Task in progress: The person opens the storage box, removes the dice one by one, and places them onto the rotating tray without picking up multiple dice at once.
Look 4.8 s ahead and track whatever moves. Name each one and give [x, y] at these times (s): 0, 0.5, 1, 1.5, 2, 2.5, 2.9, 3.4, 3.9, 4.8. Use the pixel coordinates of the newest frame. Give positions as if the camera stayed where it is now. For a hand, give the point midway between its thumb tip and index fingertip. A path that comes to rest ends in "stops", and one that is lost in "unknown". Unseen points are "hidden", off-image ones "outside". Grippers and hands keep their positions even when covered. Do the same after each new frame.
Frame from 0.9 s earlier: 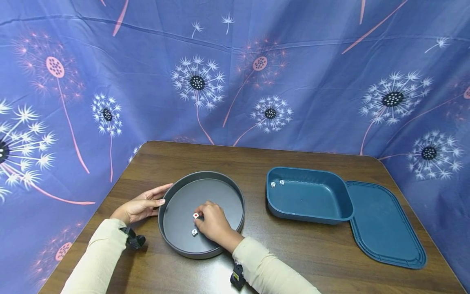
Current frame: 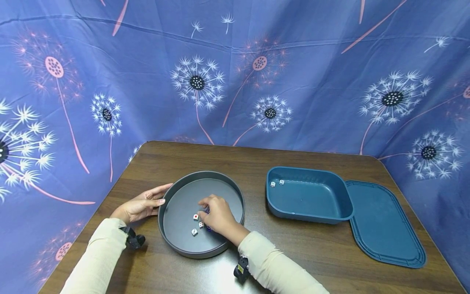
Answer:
white die with dark pips: [282, 181] [282, 181] [282, 181] [282, 181] [282, 182] [282, 182] [283, 182] [283, 182] [278, 176] [227, 185]
right hand: [202, 210] [231, 188] [274, 175] [289, 177] [289, 184] [288, 185] [289, 185] [288, 186] [284, 179] [231, 187]

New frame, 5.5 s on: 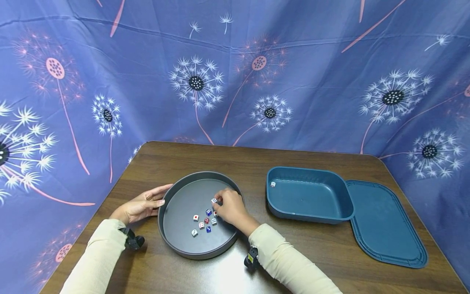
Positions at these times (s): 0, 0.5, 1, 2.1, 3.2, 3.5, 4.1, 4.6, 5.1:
white die with dark pips: [273, 184] [273, 184] [273, 184] hidden [273, 184] [273, 184] [273, 183] [275, 182] [262, 174]
right hand: [218, 205] [217, 207] [216, 205] [264, 175] [279, 187] [279, 187] [279, 187] [281, 186] [268, 179]

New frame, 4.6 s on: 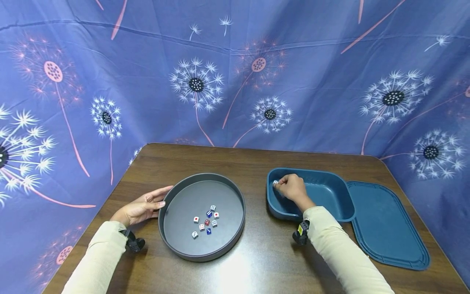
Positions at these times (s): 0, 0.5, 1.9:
white die with dark pips: [275, 183] [263, 176] [199, 210]
right hand: [282, 187] [268, 180] [205, 214]

